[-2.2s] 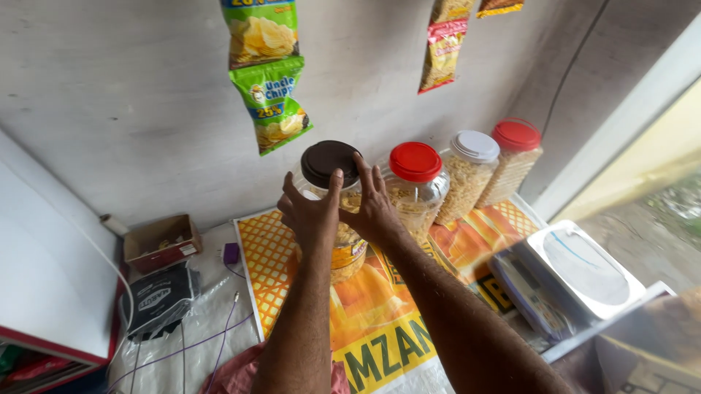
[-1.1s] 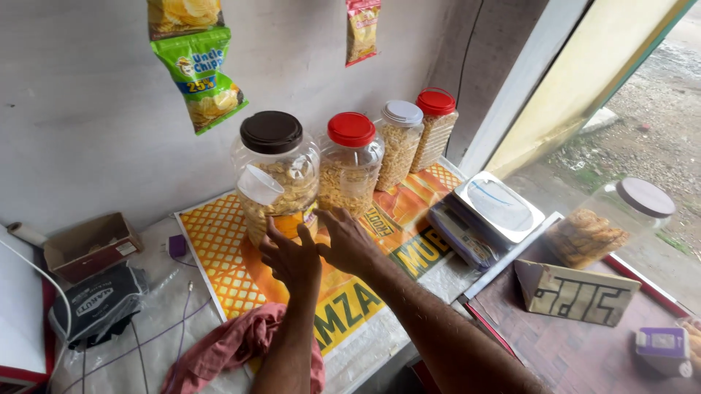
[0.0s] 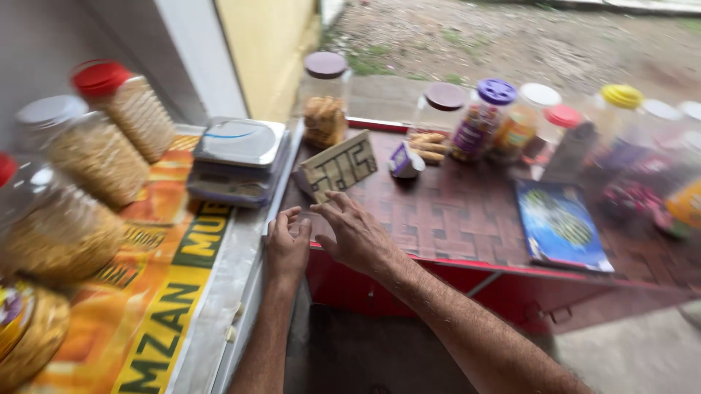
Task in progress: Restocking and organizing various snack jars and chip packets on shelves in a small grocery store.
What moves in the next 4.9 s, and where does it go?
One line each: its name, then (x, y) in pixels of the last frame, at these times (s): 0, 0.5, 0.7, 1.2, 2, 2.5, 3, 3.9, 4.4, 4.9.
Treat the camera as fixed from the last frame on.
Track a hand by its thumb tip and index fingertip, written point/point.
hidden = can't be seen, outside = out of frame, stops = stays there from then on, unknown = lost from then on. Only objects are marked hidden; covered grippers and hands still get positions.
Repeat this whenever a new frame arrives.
left hand: (307, 222)/(298, 211) (383, 242)/(378, 229) (417, 257)/(413, 244) (523, 303)/(517, 288) (690, 357)/(681, 340) outside outside outside outside outside
right hand: (318, 241)/(315, 206) (385, 259)/(394, 228) (418, 275)/(430, 246) (534, 328)/(553, 304) outside outside outside outside outside outside

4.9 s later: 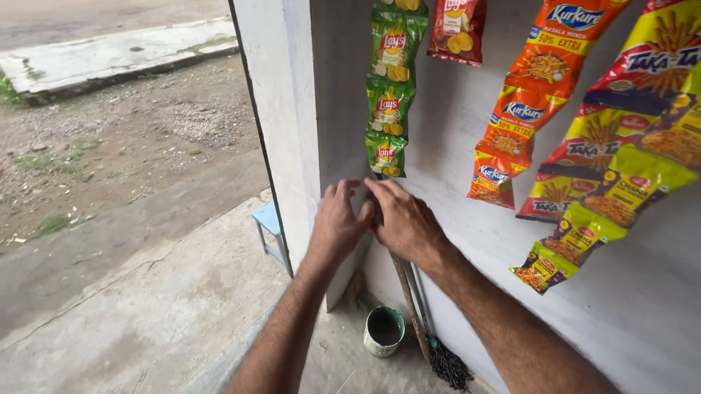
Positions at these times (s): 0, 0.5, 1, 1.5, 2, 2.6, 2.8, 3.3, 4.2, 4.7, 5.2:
left hand: (369, 208)/(353, 186) (371, 122)/(353, 102) (357, 100)/(341, 79) (360, 98)/(346, 77) (371, 127)/(357, 110) (374, 157)/(360, 140) (371, 158)/(358, 141) (366, 153)/(353, 138) (364, 148)/(352, 130) (366, 155)/(354, 139) (364, 162)/(353, 148)
right hand: (374, 221)/(371, 185) (370, 138)/(366, 95) (354, 113)/(357, 73) (361, 105)/(365, 63) (371, 137)/(372, 107) (373, 163)/(373, 139) (372, 164)/(371, 139) (373, 159)/(370, 132) (370, 153)/(368, 118) (371, 160)/(369, 130) (369, 169)/(368, 139)

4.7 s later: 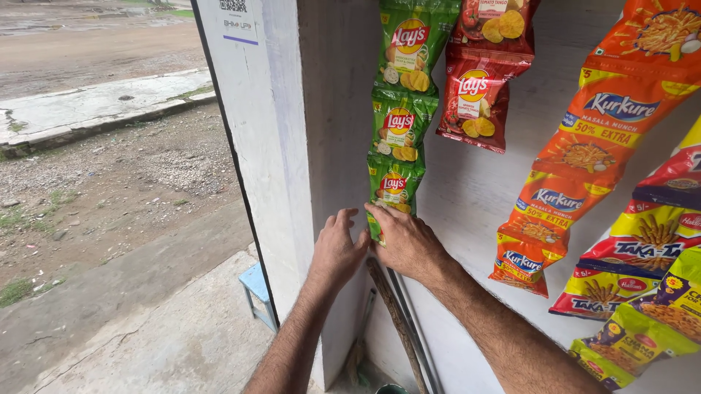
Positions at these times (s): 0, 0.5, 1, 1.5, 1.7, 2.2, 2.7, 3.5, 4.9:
left hand: (368, 232)/(353, 211) (366, 239)/(352, 220) (357, 262)/(345, 243) (360, 243)/(347, 223) (357, 240)/(345, 218) (359, 209)/(345, 184) (364, 161)/(348, 132) (352, 80)/(331, 49) (338, 4)/outside
right hand: (376, 240)/(371, 205) (374, 251)/(370, 214) (367, 269)/(369, 233) (367, 253)/(368, 214) (366, 249)/(367, 210) (369, 216)/(371, 173) (375, 165)/(376, 116) (370, 91)/(380, 41) (345, 24)/outside

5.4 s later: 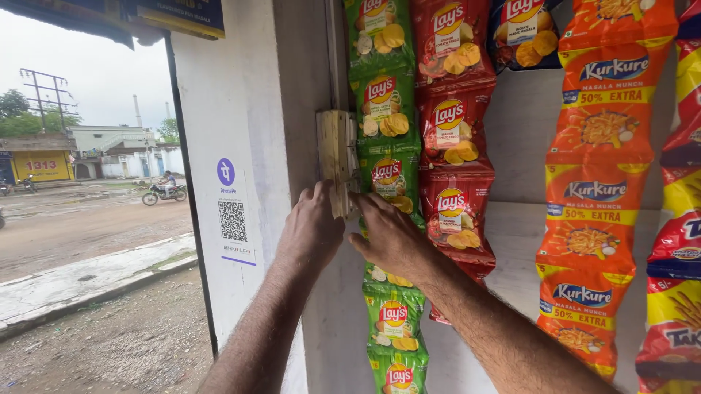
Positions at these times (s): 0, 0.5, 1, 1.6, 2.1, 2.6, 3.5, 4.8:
left hand: (333, 221)/(327, 182) (341, 212)/(333, 178) (351, 208)/(339, 166) (357, 202)/(342, 162) (358, 194)/(343, 159) (355, 190)/(347, 156) (349, 178)/(348, 146) (346, 171)/(342, 135)
right hand: (350, 237)/(353, 192) (346, 227)/(350, 181) (354, 218)/(353, 169) (353, 206)/(354, 162) (355, 199)/(362, 149) (351, 198)/(358, 148) (341, 190)/(351, 141) (337, 185)/(357, 120)

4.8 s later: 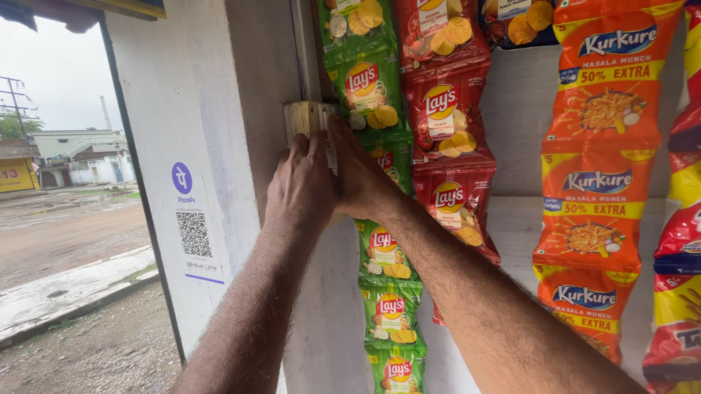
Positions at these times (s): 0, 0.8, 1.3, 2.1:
left hand: (325, 175)/(320, 134) (325, 175)/(317, 132) (326, 175)/(317, 133) (360, 258)/(346, 215)
right hand: (317, 190)/(336, 116) (316, 191)/(334, 116) (315, 194)/(334, 113) (356, 267)/(353, 214)

